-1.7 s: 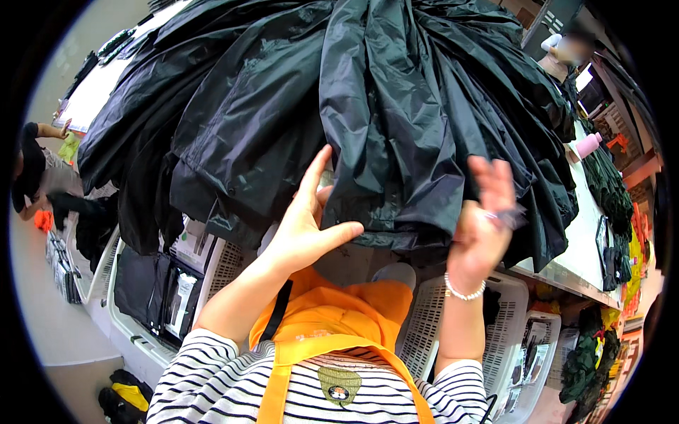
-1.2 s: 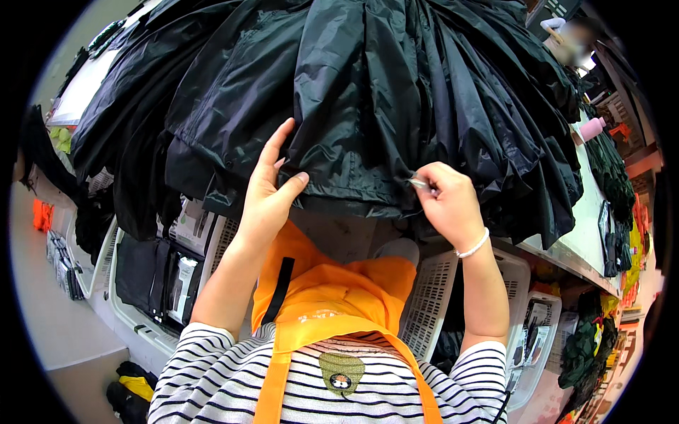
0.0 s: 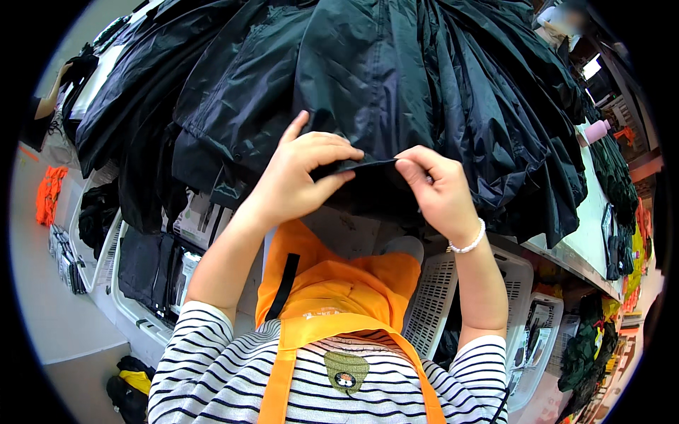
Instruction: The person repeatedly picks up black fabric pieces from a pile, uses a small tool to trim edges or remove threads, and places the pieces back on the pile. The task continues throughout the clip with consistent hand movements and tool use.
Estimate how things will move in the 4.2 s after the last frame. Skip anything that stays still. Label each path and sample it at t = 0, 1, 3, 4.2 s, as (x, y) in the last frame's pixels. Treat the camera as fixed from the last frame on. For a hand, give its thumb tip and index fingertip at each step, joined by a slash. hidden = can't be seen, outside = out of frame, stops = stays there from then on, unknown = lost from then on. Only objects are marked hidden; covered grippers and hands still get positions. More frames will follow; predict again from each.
small thread snips: (428, 177) (432, 146) (432, 199) (393, 184)
black nylon garment piece: (361, 101) (382, 87) (376, 108) (362, 108)
left hand: (345, 175)/(352, 160) (379, 132)/(383, 139) (353, 175)/(357, 170) (348, 186)/(346, 180)
right hand: (399, 166)/(401, 167) (404, 139)/(418, 131) (417, 189)/(417, 180) (386, 194)/(393, 176)

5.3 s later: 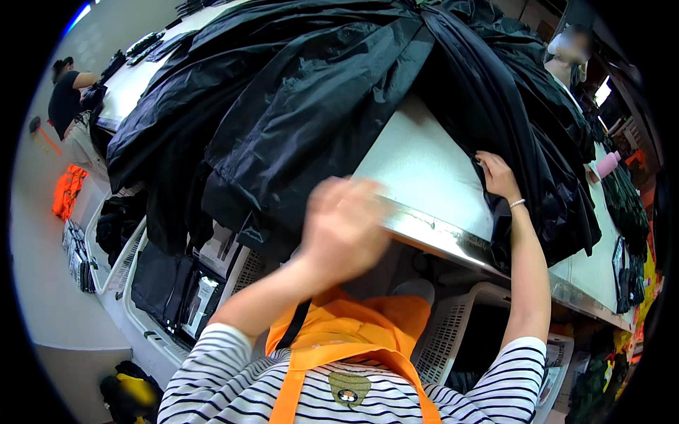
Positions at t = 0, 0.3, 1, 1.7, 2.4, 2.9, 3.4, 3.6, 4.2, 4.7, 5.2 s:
small thread snips: (458, 190) (465, 183) (445, 218) (459, 211) (446, 211) (452, 210) (443, 207) (434, 206) (430, 203) (427, 202) (441, 201)
black nylon garment piece: (499, 132) (484, 130) hidden hidden hidden hidden hidden hidden hidden hidden hidden
black nylon garment piece: (302, 127) (300, 138) (390, 135) (400, 138) stops
left hand: (371, 229)/(384, 210) (222, 187)/(212, 150) (385, 219)/(373, 185) (396, 184)/(398, 193) (404, 217)/(396, 206) (406, 216)/(401, 208) (410, 204)/(407, 201) (413, 207)/(410, 204) (412, 208)/(411, 203) stops
right hand: (481, 161)/(475, 154) (469, 172)/(463, 166) (416, 220)/(416, 210) (436, 203)/(435, 194) (421, 199)/(422, 202) (422, 206)/(427, 206) (445, 211)/(450, 205) (431, 212)/(442, 203) (424, 210)/(439, 200) (422, 210)/(437, 202) (432, 216)/(446, 198)

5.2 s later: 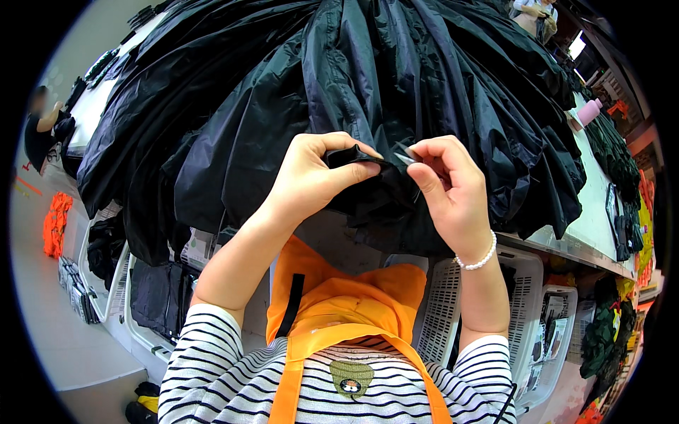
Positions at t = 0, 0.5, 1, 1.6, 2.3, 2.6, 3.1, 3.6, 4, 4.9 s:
small thread snips: (410, 158) (419, 232) (417, 205) (393, 215) (364, 201) (365, 201) (388, 165) (402, 143) (409, 224) (475, 204)
black nylon garment piece: (347, 95) (346, 115) (330, 123) (319, 124) (324, 120) (323, 121) (442, 96) (433, 98) hidden hidden
black nylon garment piece: (239, 138) (239, 138) (239, 138) (239, 138) (239, 138) (239, 138) (239, 138) (277, 154) (339, 172) (372, 173)
left hand: (373, 171)/(376, 161) (354, 195)/(352, 190) (335, 203)/(334, 200) (326, 201)/(332, 192) (334, 202)/(326, 198) (336, 205)/(330, 199) (441, 252)/(454, 225) (251, 201)/(237, 186) (342, 182)/(330, 165) (355, 236)/(315, 151)
right hand: (401, 175)/(414, 154) (405, 203)/(411, 195) (374, 231)/(395, 180) (359, 205)/(365, 198) (349, 216)/(358, 193) (360, 212)/(368, 193) (417, 113)/(409, 109) (398, 134)/(391, 127) (397, 222)/(394, 159) (453, 198)/(456, 215)

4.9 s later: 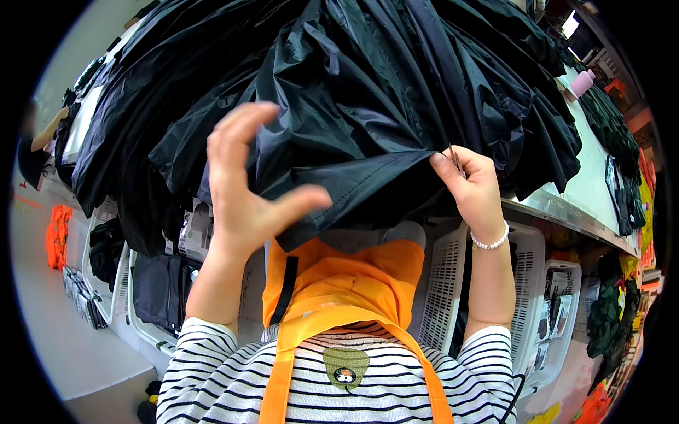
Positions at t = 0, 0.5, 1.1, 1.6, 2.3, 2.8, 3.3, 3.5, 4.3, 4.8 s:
small thread snips: (456, 162) (449, 187) (353, 134) (362, 97) (407, 83) (424, 78) (420, 127) (441, 108) (432, 110) (435, 132)
black nylon garment piece: (345, 138) (343, 120) (306, 119) (307, 133) (379, 97) (421, 73) hidden hidden hidden hidden
black nylon garment piece: (212, 157) (212, 157) (212, 157) (212, 157) (212, 157) (300, 108) (326, 113) (336, 117) (328, 103) (337, 108)
left hand: (326, 197)/(278, 115) (282, 135)/(302, 129) (290, 191)/(287, 155) (320, 233)/(319, 218) (389, 191)/(383, 139) (306, 222)/(317, 159) (359, 134)/(335, 122) (339, 140)/(332, 124) (385, 176)/(403, 100) (360, 100)/(361, 93)
right hand: (432, 157)/(438, 175) (428, 191)/(434, 181) (339, 144)/(353, 140) (332, 107)/(342, 114) (415, 144)/(397, 130) (409, 77)/(397, 76) (383, 133)/(383, 122) (410, 107)/(409, 119) (391, 143)/(401, 96) (397, 131)/(389, 133)

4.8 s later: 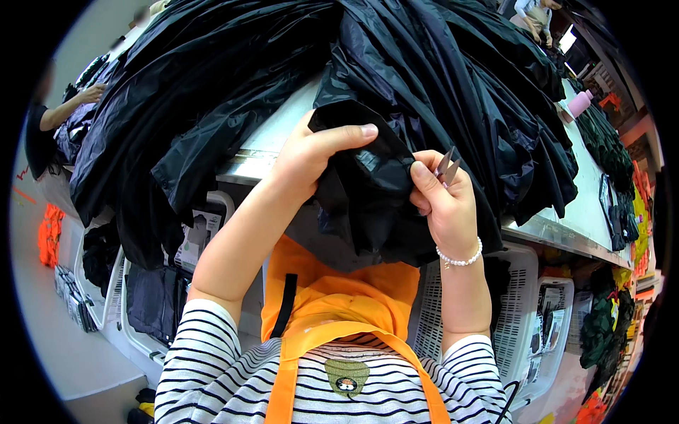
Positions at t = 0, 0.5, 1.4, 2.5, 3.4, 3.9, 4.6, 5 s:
small thread snips: (446, 170) (439, 164) (415, 167) (416, 150) (427, 161) (429, 161) stops
black nylon garment piece: (368, 159) (369, 157) (378, 161) (424, 180) hidden hidden hidden hidden
black nylon garment piece: hidden hidden hidden (363, 169) (353, 163) (342, 164) (310, 145) (331, 138)
left hand: (376, 135)/(376, 127) (376, 128)/(377, 125) (384, 134)/(385, 131) (340, 192)/(337, 180) (311, 154)/(291, 128) (306, 191)/(293, 149) (244, 168)/(242, 146) (325, 216)/(304, 195)
right hand: (410, 167)/(402, 168) (403, 161)/(427, 138) (408, 169)/(419, 162) (408, 165)/(423, 148) (395, 161)/(400, 161) (406, 159)/(402, 176) (415, 167)/(412, 167) (395, 155)/(395, 141)

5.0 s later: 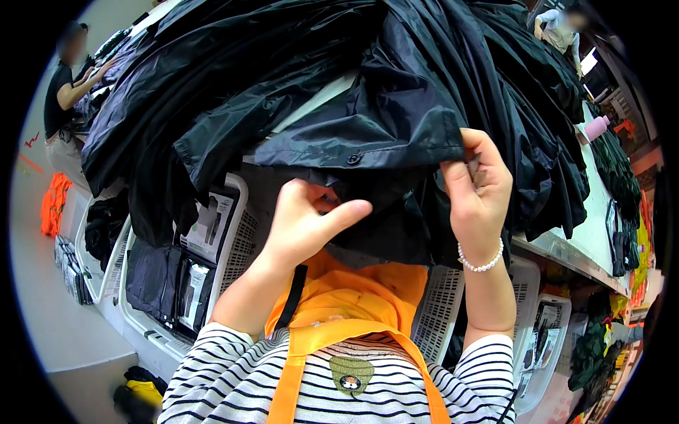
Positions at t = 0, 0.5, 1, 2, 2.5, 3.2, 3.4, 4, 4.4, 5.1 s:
small thread snips: (472, 166) (456, 195) (464, 174) (467, 190) (469, 198) (470, 183) (471, 182) (425, 130) (398, 104) hidden
black nylon garment piece: (377, 132) (391, 129) (399, 166) (413, 174) hidden hidden hidden hidden hidden hidden
black nylon garment piece: (239, 122) (239, 122) (239, 122) (302, 111) (388, 165) (389, 166) (388, 164) (412, 157) stops
left hand: (358, 208)/(337, 185) (385, 180)/(416, 150) (390, 163)/(399, 170) (256, 165)/(252, 147) (368, 226)/(375, 174) (339, 192)/(349, 183) (385, 221)/(386, 206) (448, 247)/(455, 239) (238, 142)/(219, 127) (221, 103)/(200, 97)
right hand: (438, 157)/(439, 144) (427, 181)/(428, 170) (440, 166)/(432, 173) (388, 111)/(383, 106) (438, 192)/(442, 199) (446, 177)/(444, 194) (446, 176)/(444, 194) (420, 102)/(402, 97) (389, 108)/(385, 114) (382, 114)/(381, 117)

